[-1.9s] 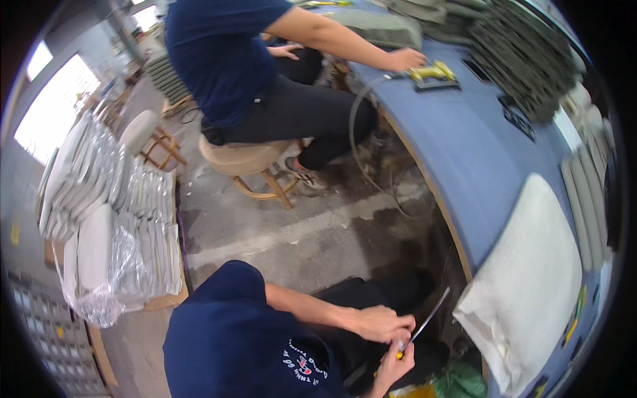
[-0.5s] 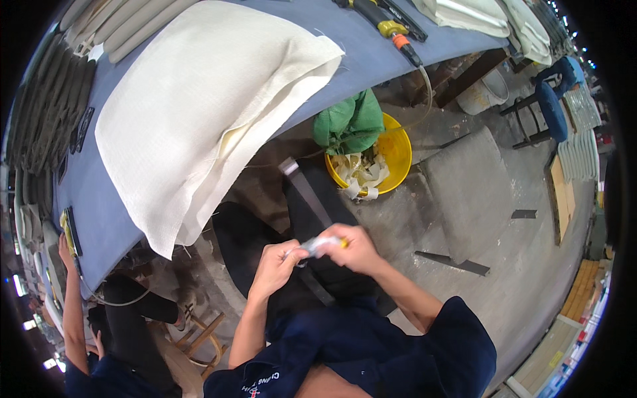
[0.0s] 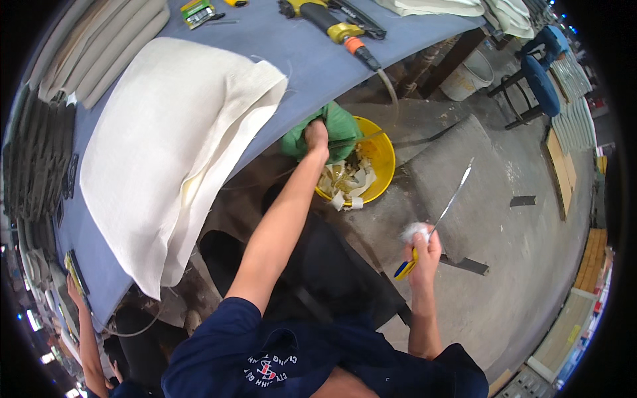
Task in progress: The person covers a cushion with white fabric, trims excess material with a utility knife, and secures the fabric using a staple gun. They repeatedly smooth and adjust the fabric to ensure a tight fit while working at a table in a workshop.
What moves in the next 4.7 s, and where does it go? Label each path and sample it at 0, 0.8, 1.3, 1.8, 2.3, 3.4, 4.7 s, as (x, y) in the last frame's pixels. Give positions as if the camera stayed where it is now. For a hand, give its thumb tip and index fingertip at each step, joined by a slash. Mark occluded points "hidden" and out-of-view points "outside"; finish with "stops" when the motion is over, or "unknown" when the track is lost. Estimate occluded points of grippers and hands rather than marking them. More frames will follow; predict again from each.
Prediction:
white fabric-covered cushion: (171, 149) (160, 152) (153, 186) (153, 181) (151, 182) (153, 177) (146, 164)
long tool with yellow and blue handle: (430, 234) (407, 234) (356, 224) (338, 197) (262, 170) (301, 261) (302, 247)
wad of white stuffing: (416, 233) (381, 230) (331, 227) (296, 198) (251, 167) hidden hidden
left hand: (318, 115)/(315, 117) (275, 87)/(268, 63) (250, 199)/(246, 178) (238, 145)/(233, 146) (238, 136)/(233, 148) (245, 167)/(243, 160) (264, 143)/(276, 135)
right hand: (416, 232)/(414, 226) (388, 230)/(382, 225) (338, 226)/(334, 201) (306, 201)/(303, 178) (254, 173)/(256, 161) (303, 278)/(294, 243) (299, 234)/(297, 203)

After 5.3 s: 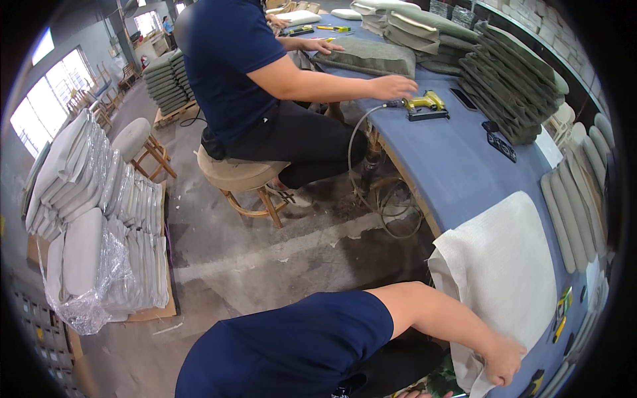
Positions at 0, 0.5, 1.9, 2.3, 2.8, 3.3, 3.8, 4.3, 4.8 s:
white fabric-covered cushion: (500, 274) (501, 280) (518, 356) (518, 353) (517, 334) (513, 302) (517, 325) (520, 342) (518, 357)
long tool with yellow and blue handle: (453, 396) outside (408, 390) (403, 371) (403, 383) outside (541, 358) stops
left hand: (498, 385)/(497, 385) (485, 392)/(489, 387) (494, 366)/(498, 374) (494, 370)/(498, 377) (493, 378)/(496, 380) (487, 387)/(488, 376) (471, 393)/(484, 391) (492, 369)/(498, 376) (481, 356)/(507, 365)
right hand: outside/(450, 393) outside outside/(451, 381) (425, 386)/(441, 373) (424, 394)/(434, 380) outside (421, 392)/(429, 389) (471, 384)/(477, 387) (481, 383)/(470, 383)

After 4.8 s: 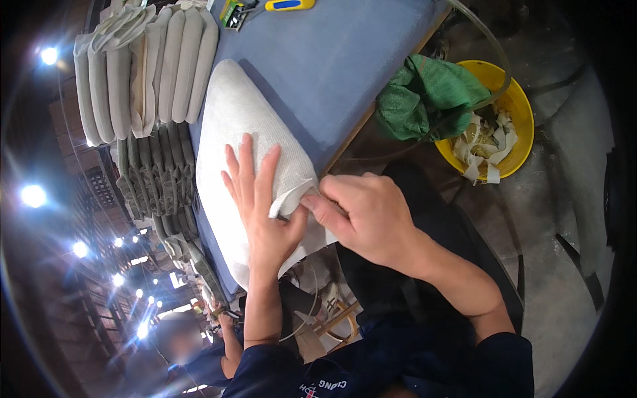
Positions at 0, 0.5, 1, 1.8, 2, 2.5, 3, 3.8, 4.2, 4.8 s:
white fabric-covered cushion: (244, 164) (253, 149) (259, 145) (262, 138) (263, 140) (254, 150) (243, 165) (222, 168) (225, 182) (234, 171)
yellow and black pneumatic staple gun: hidden hidden hidden hidden hidden hidden hidden outside (329, 51) (354, 223)
left hand: (299, 199)/(278, 145) (312, 193)/(272, 153) (325, 194)/(306, 170) (320, 203)/(316, 167) (324, 207)/(320, 183) (285, 211)/(305, 187) (315, 209)/(307, 170) (313, 165)/(312, 140) (298, 170)/(302, 142) (296, 169)/(305, 144)
right hand: (310, 202)/(331, 205) (338, 204)/(360, 207) (319, 247)/(333, 241) (315, 240)/(331, 237) (327, 249)/(347, 247) (306, 238)/(312, 236) (300, 241)/(306, 238) outside (327, 33)/outside (345, 218)/(347, 197)

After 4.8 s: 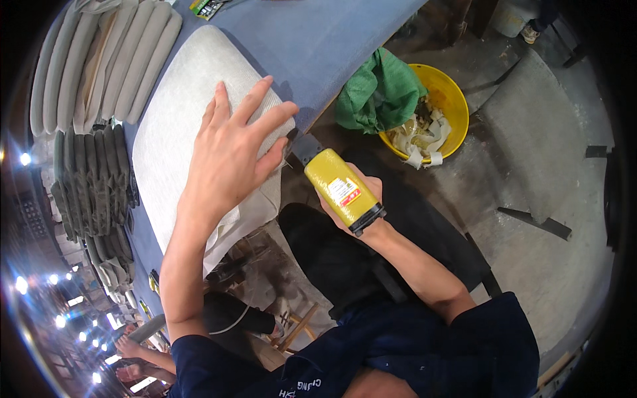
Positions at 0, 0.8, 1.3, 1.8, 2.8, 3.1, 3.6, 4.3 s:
white fabric-covered cushion: (204, 139) (204, 124) (194, 144) (190, 175) (201, 153) (199, 140) (210, 121) (215, 112)
yellow and black pneumatic staple gun: (338, 187) (355, 186) (353, 182) (417, 60) outside outside hidden hidden
left hand: (273, 139)/(286, 111) (274, 139)/(290, 112) (278, 137)/(291, 110) (296, 117)/(283, 89) (279, 80)/(271, 58) (301, 121)/(287, 80) (285, 138)/(287, 105) (282, 151)/(277, 93)
right hand: (318, 194)/(322, 168) (324, 194)/(326, 167) (328, 185)/(330, 171) (387, 50)/(405, 41) (310, 148)/(303, 166) (301, 149)/(299, 167) (292, 170)/(293, 195) (286, 160)/(289, 169)

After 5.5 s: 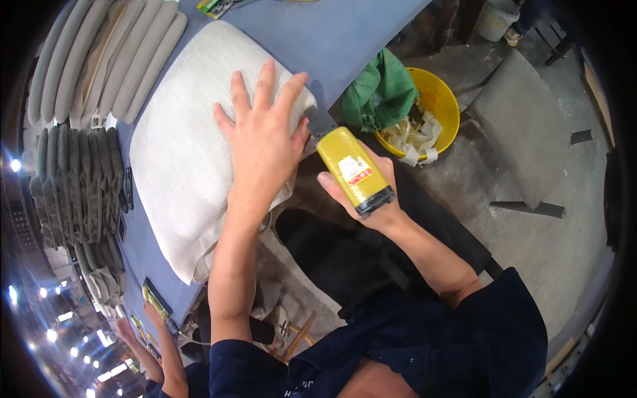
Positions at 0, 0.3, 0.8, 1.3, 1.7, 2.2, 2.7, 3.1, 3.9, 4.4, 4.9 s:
white fabric-covered cushion: (209, 139) (214, 132) (221, 123) (212, 138) (209, 146) (193, 165) (202, 159) (196, 173) (204, 172) (205, 172) (195, 169)
long tool with yellow and blue handle: outside outside outside outside outside outside outside outside (386, 134) (369, 161) (219, 35)
yellow and black pneumatic staple gun: (348, 167) (361, 168) (368, 176) (354, 162) (372, 145) outside outside stops
left hand: (297, 118)/(302, 78) (291, 121)/(302, 83) (295, 127)/(310, 88) (297, 121)/(301, 85) (298, 133)/(305, 88) (300, 132)/(279, 92) (231, 110)/(217, 92) (269, 140)/(224, 111) (281, 150)/(226, 111) (280, 151)/(226, 112) (278, 156)/(229, 116)
right hand: (320, 178)/(330, 148) (335, 177)/(339, 150) (345, 180)/(350, 169) (331, 181)/(334, 151) (354, 168)/(347, 149) (341, 6)/outside (292, 19)/outside outside unknown

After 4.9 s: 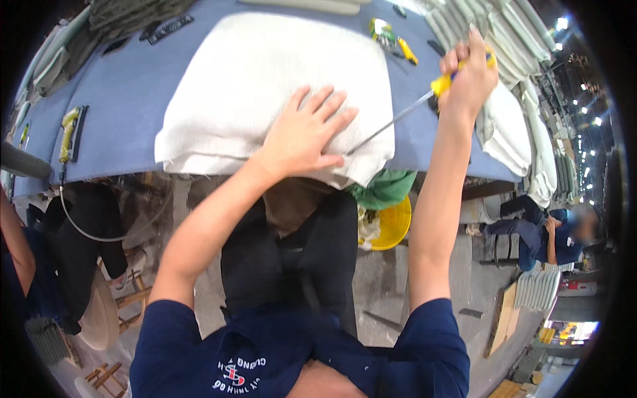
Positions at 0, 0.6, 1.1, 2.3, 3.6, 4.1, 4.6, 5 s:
white fabric-covered cushion: (284, 95) (285, 96) (276, 95) (266, 108) (267, 110) (257, 106) (262, 103) (279, 97)
long tool with yellow and blue handle: (428, 96) (441, 120) (432, 118) (357, 226) (306, 221) (292, 83) (309, 105) (323, 110)
left hand: (337, 158)/(355, 109) (344, 153)/(360, 108) (346, 155)/(358, 109) (261, 169)/(283, 134) (298, 160)/(285, 113) (293, 149)/(276, 104) (270, 148)/(277, 108) (269, 149)/(276, 110)
right hand: (476, 31)/(472, 47) (513, 74)/(502, 75) (496, 84)/(482, 80) (513, 291)/(484, 260) (389, 331)/(364, 300) outside (439, 9)/(399, 26) (428, 20)/(419, 10)

